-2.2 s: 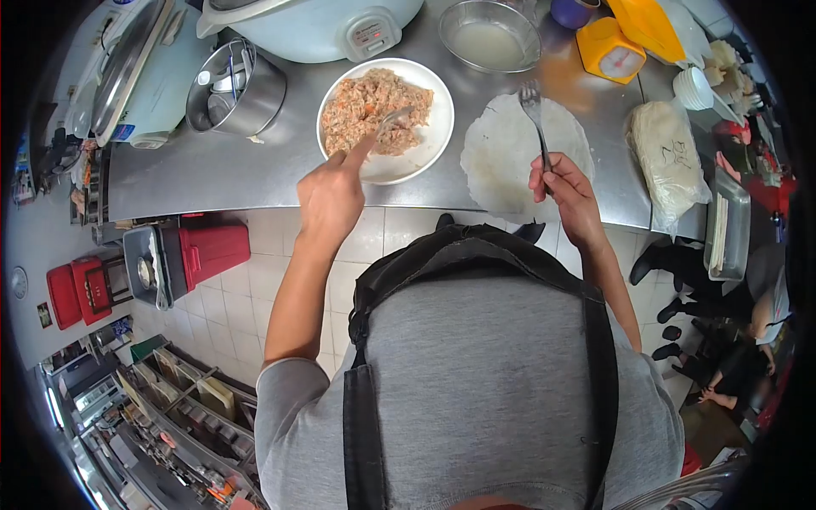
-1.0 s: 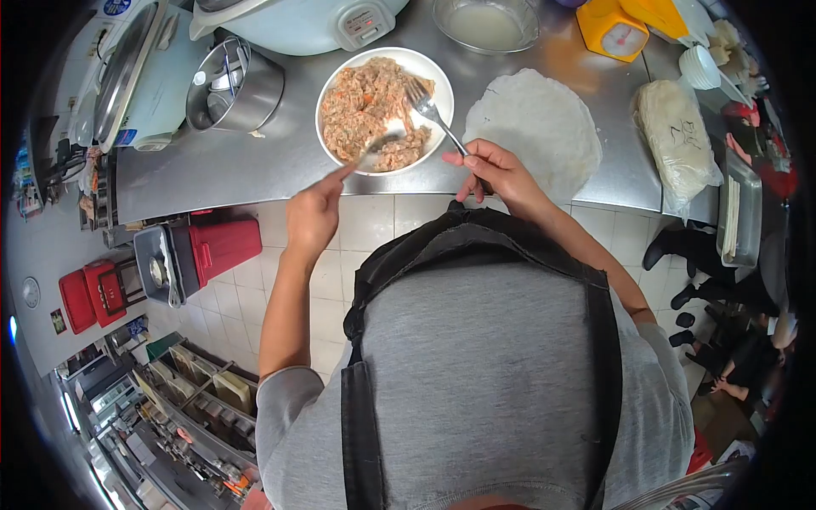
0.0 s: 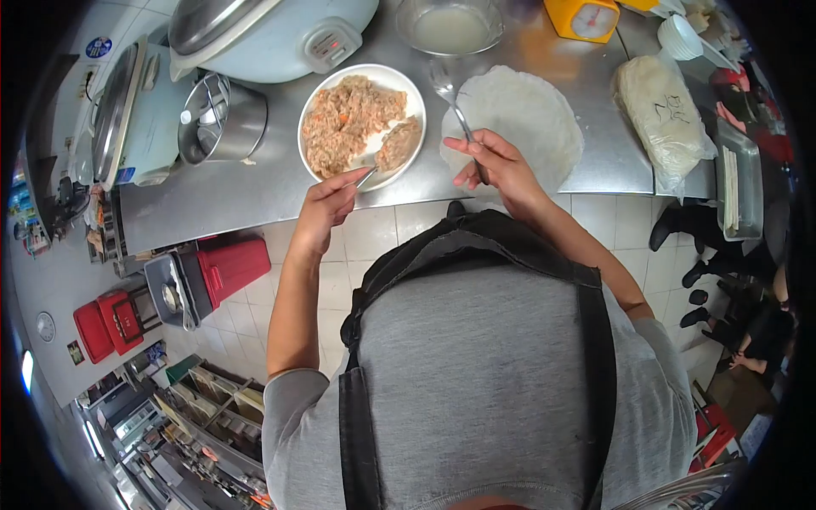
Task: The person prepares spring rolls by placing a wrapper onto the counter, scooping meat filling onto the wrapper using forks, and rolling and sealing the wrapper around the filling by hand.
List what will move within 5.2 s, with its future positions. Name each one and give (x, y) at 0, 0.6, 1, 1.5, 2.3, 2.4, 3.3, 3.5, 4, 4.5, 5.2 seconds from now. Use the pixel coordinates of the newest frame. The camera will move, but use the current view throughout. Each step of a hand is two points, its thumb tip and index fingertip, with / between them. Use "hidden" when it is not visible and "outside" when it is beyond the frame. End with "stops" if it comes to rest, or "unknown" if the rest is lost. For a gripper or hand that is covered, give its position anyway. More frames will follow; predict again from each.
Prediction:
metal spoon: (371, 172) outside outside outside outside outside outside outside (548, 73) (496, 137) (497, 139)
metal fork: (458, 113) (654, 141) (688, 169) (696, 168) (696, 163) (695, 162) outside outside (625, 105) (554, 140) (573, 153)
portion of meat filling: (398, 144) outside outside outside outside outside outside outside (588, 72) (518, 134) (528, 138)
left hand: (356, 187)/(365, 169) outside outside outside outside outside outside outside (537, 81)/(536, 67) (467, 164)/(485, 145) (472, 169)/(488, 155)
right hand: (472, 143)/(461, 147) (652, 170)/(641, 168) (684, 195)/(677, 190) (693, 193)/(685, 188) (695, 189)/(687, 182) (693, 187)/(686, 182) (678, 17)/(671, 8) (687, 13)/(682, 7) (659, 140)/(644, 109) (594, 171)/(573, 146) (613, 187)/(598, 161)

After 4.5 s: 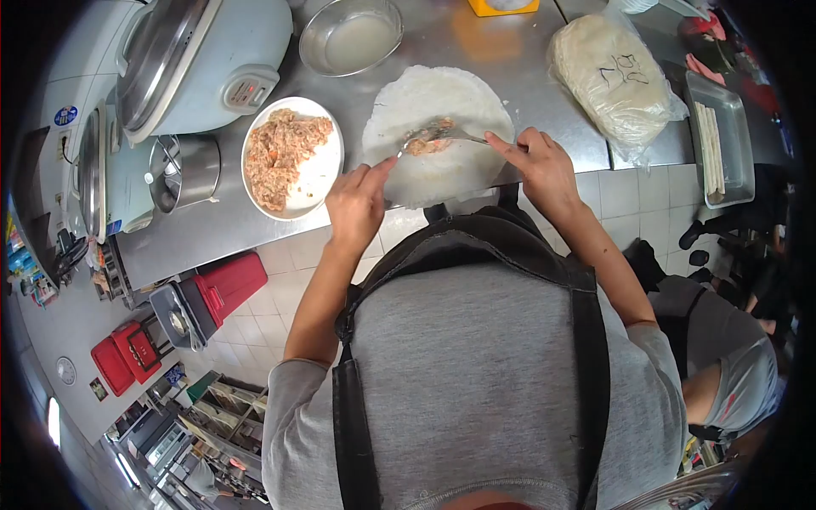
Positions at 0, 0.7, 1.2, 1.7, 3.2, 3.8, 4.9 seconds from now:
metal spoon: (404, 148) (404, 151) (414, 152) (455, 146) (410, 139) (444, 127) (408, 158)
metal fork: (469, 136) (496, 145) (498, 149) (516, 139) (482, 159) (509, 148) (453, 155)
portion of meat filling: (430, 138) (441, 140) (445, 138) (450, 136) (455, 142) (461, 139) (449, 142)
left hand: (380, 181)/(392, 159) (383, 185)/(395, 170) (411, 167)/(417, 153) (436, 168)/(447, 153) (392, 173)/(399, 153) (424, 156)/(432, 141) (384, 189)/(397, 171)
right hand: (522, 161)/(490, 139) (551, 173)/(525, 148) (546, 178)/(519, 154) (559, 175)/(539, 150) (530, 182)/(505, 164) (552, 170)/(530, 149) (496, 177)/(471, 157)

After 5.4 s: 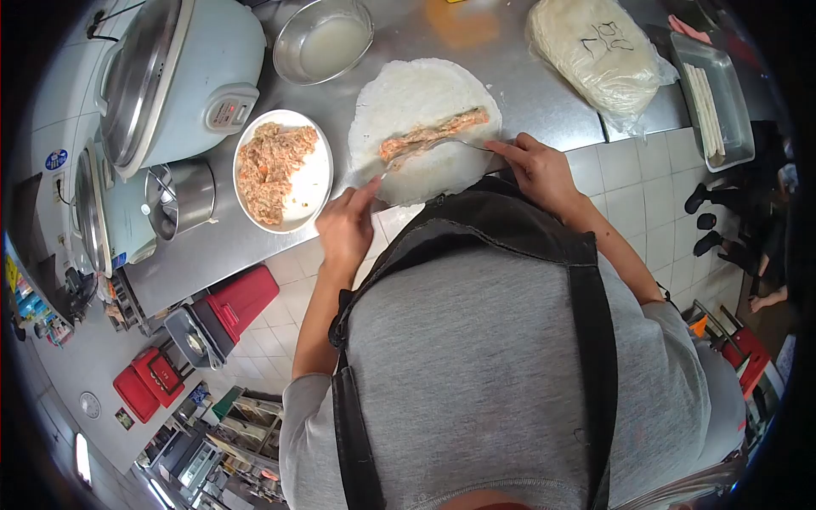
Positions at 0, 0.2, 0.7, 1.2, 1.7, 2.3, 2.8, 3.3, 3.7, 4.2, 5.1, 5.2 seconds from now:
metal spoon: (386, 171) (387, 162) (398, 162) (388, 148) (363, 180) (374, 190) (258, 198) (244, 211) (328, 171) (386, 160) (374, 179) (372, 180)
metal fork: (464, 144) (462, 150) (456, 149) (462, 150) (431, 156) (425, 171) (408, 170) (439, 141) (439, 161) (449, 152) (442, 160) (439, 160)
left hand: (369, 197)/(379, 180) (369, 192)/(377, 175) (379, 188)/(389, 170) (388, 185)/(391, 165) (345, 211)/(354, 193) (355, 224)/(358, 206) (268, 238)/(262, 222) (254, 243)/(247, 230) (317, 214)/(322, 195) (367, 191)/(375, 174) (351, 218)/(362, 198) (349, 216)/(359, 196)
right hand: (510, 160)/(490, 145) (507, 164)/(487, 150) (502, 163)/(477, 147) (507, 160)/(485, 147) (486, 171)/(453, 157) (479, 181)/(445, 168) (467, 179)/(429, 168) (497, 154)/(459, 141) (492, 166)/(454, 155) (496, 169)/(467, 154) (486, 178)/(461, 162) (482, 178)/(459, 161)

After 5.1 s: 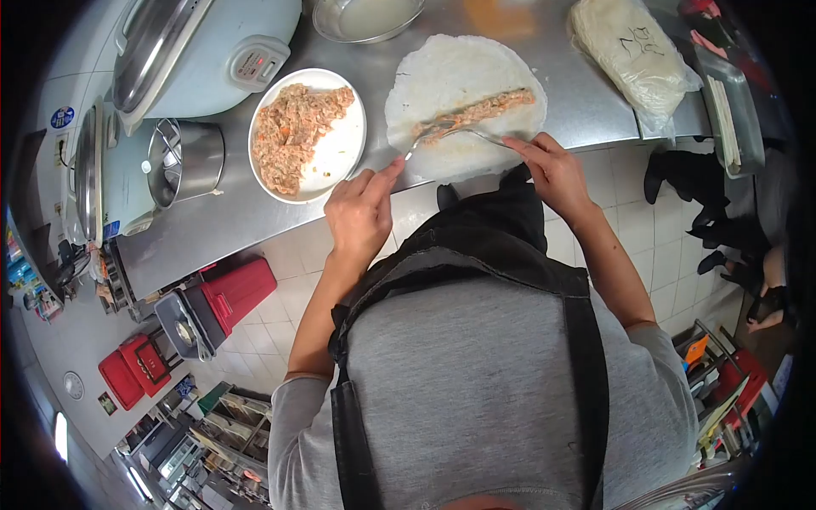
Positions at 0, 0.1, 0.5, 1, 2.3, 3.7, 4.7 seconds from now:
metal spoon: (416, 144) (413, 146) (399, 145) (451, 124) (471, 100) (423, 134) (432, 138)
metal fork: (486, 136) (483, 136) (470, 143) (518, 137) (530, 119) (485, 135) (501, 143)
left hand: (384, 187)/(401, 162) (381, 185)/(397, 162) (377, 184)/(388, 163) (425, 158)/(442, 135) (447, 141)/(463, 116) (392, 167)/(406, 148) (394, 177)/(418, 153)
right hand: (530, 160)/(507, 139) (526, 159)/(504, 138) (515, 165)/(492, 145) (560, 165)/(541, 144) (568, 143)/(553, 126) (527, 156)/(510, 138) (541, 168)/(524, 150)

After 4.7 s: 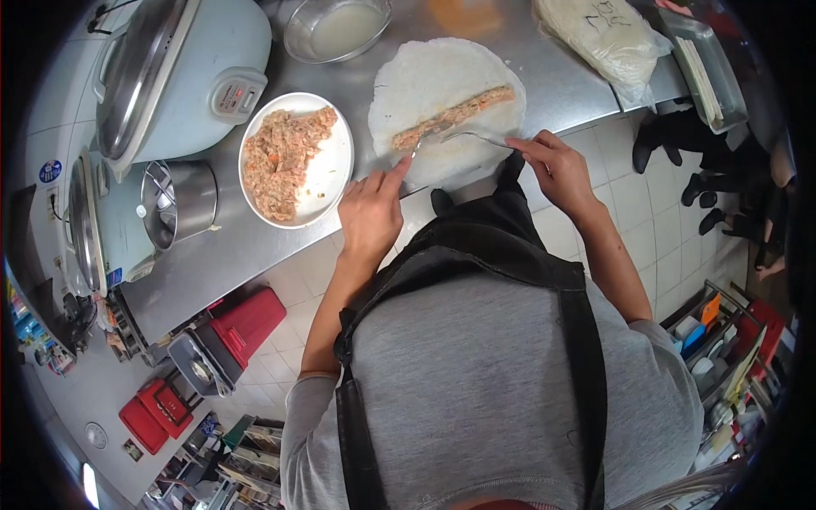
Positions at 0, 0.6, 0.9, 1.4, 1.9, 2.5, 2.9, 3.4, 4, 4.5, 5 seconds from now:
metal spoon: (418, 144) (294, 206) (283, 205) stops
metal fork: (486, 139) (321, 185) (332, 179) stops
left hand: (388, 188)/(407, 161) (293, 231)/(282, 217) (346, 205)/(340, 182) (359, 63)/(376, 35) (323, 38)/(341, 34) (480, 82)/(512, 73) (458, 62)/(489, 52) (424, 58)/(465, 43) (458, 72)/(497, 58) (360, 11)/outside (329, 51)/(359, 40)
right hand: (529, 157)/(510, 141) (342, 194)/(339, 179) (411, 150)/(407, 128) (511, 78)/(514, 74) (520, 90)/(519, 72) (524, 86)/(523, 68) (524, 87)/(523, 68) (523, 98)/(513, 72) (502, 98)/(498, 77) (503, 88)/(499, 80) (498, 84)/(490, 70)

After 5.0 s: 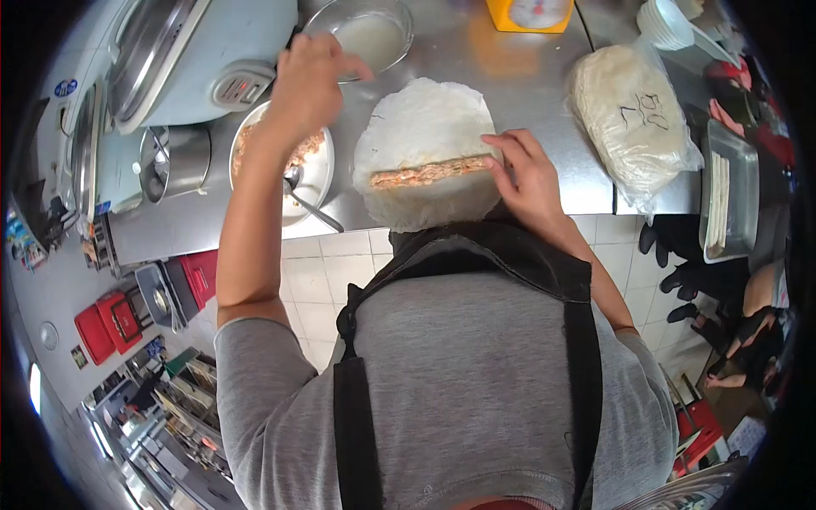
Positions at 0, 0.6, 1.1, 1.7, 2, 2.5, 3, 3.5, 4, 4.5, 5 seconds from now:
left hand: (329, 82)/(364, 74) (361, 157)/(372, 126) (326, 184)/(332, 169) (362, 182)/(353, 171) (362, 177)/(358, 163) (354, 163)/(362, 154) (331, 71)/(353, 59) (322, 100)/(347, 98) (344, 144)/(359, 140) (333, 150)/(374, 122) (326, 40)/(360, 21)
right hand: (486, 163)/(485, 144) (413, 219)/(401, 213) (403, 228)/(391, 226) (393, 243)/(391, 238) (382, 236)/(372, 221) (385, 233)/(364, 199) (385, 229)/(362, 198) (383, 223)/(364, 197) stops

